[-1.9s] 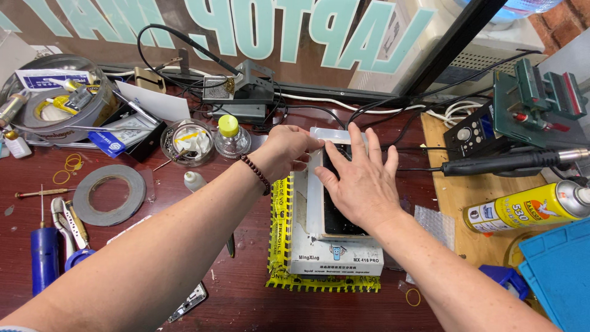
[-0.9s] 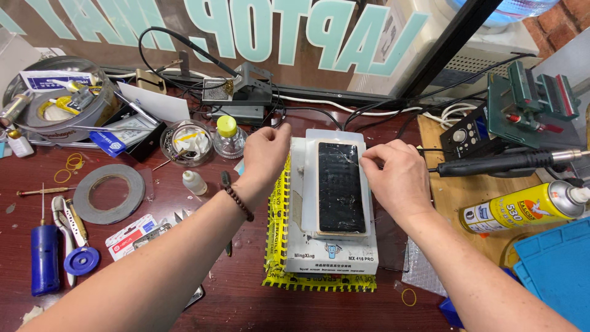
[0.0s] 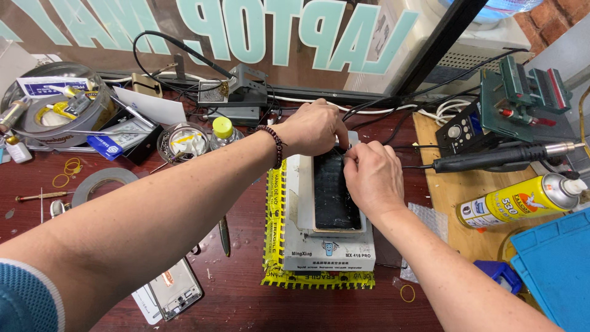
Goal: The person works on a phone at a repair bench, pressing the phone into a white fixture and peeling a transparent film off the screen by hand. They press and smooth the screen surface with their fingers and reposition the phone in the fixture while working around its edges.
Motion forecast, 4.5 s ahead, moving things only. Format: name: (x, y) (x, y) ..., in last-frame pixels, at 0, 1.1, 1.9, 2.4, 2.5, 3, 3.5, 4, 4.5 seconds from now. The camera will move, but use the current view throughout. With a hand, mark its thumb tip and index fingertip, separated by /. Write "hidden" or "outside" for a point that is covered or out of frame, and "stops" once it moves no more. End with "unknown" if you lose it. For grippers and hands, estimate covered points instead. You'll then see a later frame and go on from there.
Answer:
left hand: (322, 139)/(343, 148) (325, 142)/(346, 149) (318, 143)/(344, 151) (315, 143)/(344, 152) (314, 143)/(344, 152) (311, 140)/(344, 150) (312, 139)/(342, 148) (310, 139)/(341, 149) (330, 143)/(342, 148)
right hand: (348, 158)/(351, 158) (351, 171)/(354, 171) (348, 170)/(353, 167) (347, 176)/(352, 173) (346, 177)/(352, 174) (351, 175)/(353, 175) (353, 181)/(354, 182) (356, 184)/(357, 185) (359, 162)/(361, 163)

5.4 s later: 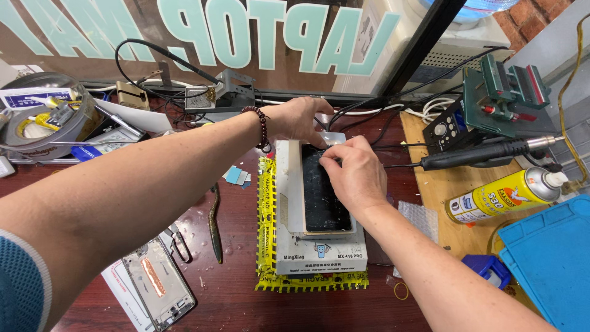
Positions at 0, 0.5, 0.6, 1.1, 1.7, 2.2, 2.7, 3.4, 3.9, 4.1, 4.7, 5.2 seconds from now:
transparent film piece: (323, 154) (327, 162) (328, 163) (328, 161) (328, 148) (318, 152) (318, 152) (323, 151) (318, 153) (318, 156) (316, 164) (319, 150)
left hand: (320, 151)/(329, 113) (319, 149)/(327, 114) (320, 149)/(327, 114) (321, 149)/(322, 118) (321, 150)/(321, 118) (320, 146)/(321, 117) (312, 147)/(318, 117) (313, 147)/(320, 121) (313, 146)/(318, 120) stops
right hand: (322, 161)/(325, 160) (335, 174)/(338, 170) (337, 176)/(340, 172) (340, 171)/(342, 173) (342, 140)/(340, 145) (323, 156)/(328, 161) (320, 159)/(327, 164) (322, 152)/(338, 134) (321, 162)/(321, 161) (319, 166)/(322, 165) (317, 178)/(320, 175) (322, 153)/(329, 152)

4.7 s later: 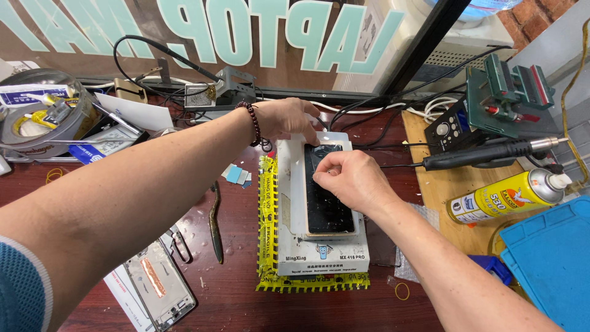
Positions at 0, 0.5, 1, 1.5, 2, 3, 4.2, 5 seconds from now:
transparent film piece: (317, 164) (320, 150) (315, 150) (317, 149) (315, 154) (317, 166) (330, 169) (334, 157)
left hand: (315, 146)/(318, 118) (315, 146)/(315, 121) (314, 143)/(320, 120) (310, 144)/(322, 122) (310, 143)/(321, 117) (310, 145)/(319, 117) (310, 146)/(317, 121) (303, 126)/(305, 114)
right hand: (318, 177)/(321, 175) (324, 153)/(331, 152) (323, 151)/(318, 148) (318, 159)/(323, 149) (318, 162)/(319, 162) (324, 178)/(326, 174) (345, 188)/(346, 182) (344, 158)/(341, 150)

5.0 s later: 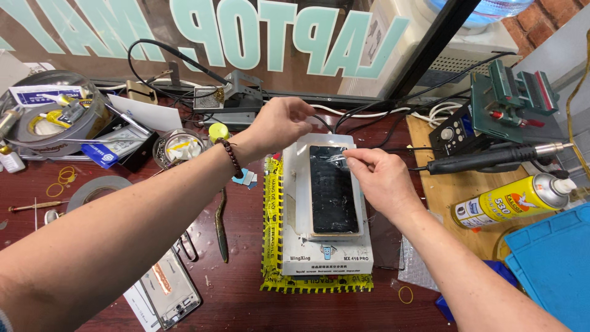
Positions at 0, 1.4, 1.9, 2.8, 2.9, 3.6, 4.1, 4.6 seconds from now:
transparent film piece: (338, 160) (370, 157) (367, 126) (244, 168) (251, 174) hidden hidden hidden
left hand: (308, 129)/(310, 117) (327, 141)/(329, 125) (372, 144)/(370, 117) (241, 166)/(240, 168) (249, 174)/(246, 175) (257, 195)/(257, 195) (240, 210)/(237, 204) (242, 218)/(235, 203)
right hand: (349, 161)/(346, 153) (379, 161)/(379, 145) (388, 150)/(371, 119) (361, 148)/(348, 142) (364, 148)/(355, 142) (387, 159)/(377, 153) (403, 165)/(393, 159) (402, 170)/(393, 164)

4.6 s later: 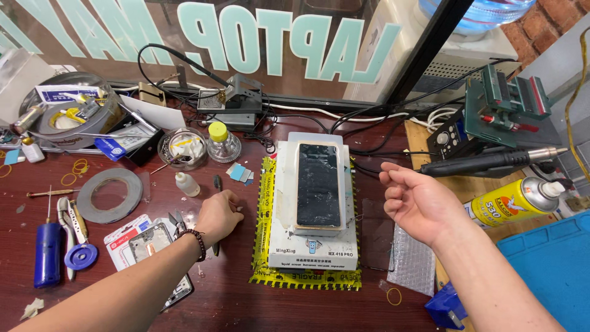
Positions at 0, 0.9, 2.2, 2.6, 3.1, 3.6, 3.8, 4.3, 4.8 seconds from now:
left hand: (241, 215)/(235, 201) (283, 158)/(300, 133) (309, 146)/(294, 134) (305, 137)/(300, 131) (310, 151)/(300, 137) (311, 151)/(298, 139) (311, 149)/(301, 138) (311, 151)/(300, 141) (312, 150)/(299, 133)
right hand: (394, 172)/(386, 167) (303, 175)/(308, 152) (305, 179)/(307, 156) (314, 167)/(313, 156) (309, 159)/(312, 159) (313, 161)/(316, 160) (317, 157)/(320, 156) (311, 158)/(314, 156) (313, 167)/(316, 163)

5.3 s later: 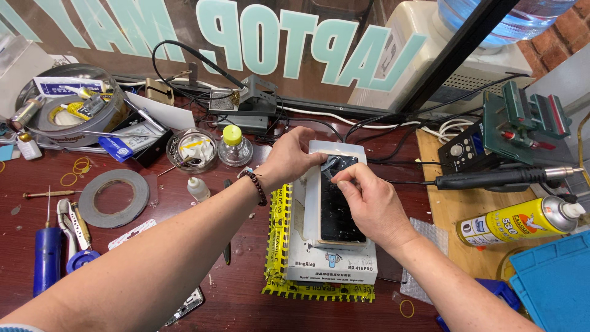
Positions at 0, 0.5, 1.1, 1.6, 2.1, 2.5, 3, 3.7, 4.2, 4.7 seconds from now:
small transparent film piece: (331, 169) (340, 181) (345, 155) (340, 156) (335, 196) hidden hidden hidden hidden hidden
left hand: (325, 158)/(311, 135) (324, 156)/(312, 138) (342, 157)/(339, 151) (327, 158)/(326, 162) (329, 190)/(340, 202) (276, 176)/(282, 181) (237, 210)/(235, 208) (252, 218)/(248, 210) (235, 224)/(244, 212) (271, 185)/(271, 169)
right hand: (341, 182)/(341, 179) (351, 180)/(350, 181) (362, 163)/(348, 152) (373, 159)/(362, 157) (341, 194)/(327, 178) (332, 200)/(323, 194) (365, 187)/(357, 191) (381, 199)/(369, 197) (384, 197)/(373, 195) (363, 190)/(364, 164)

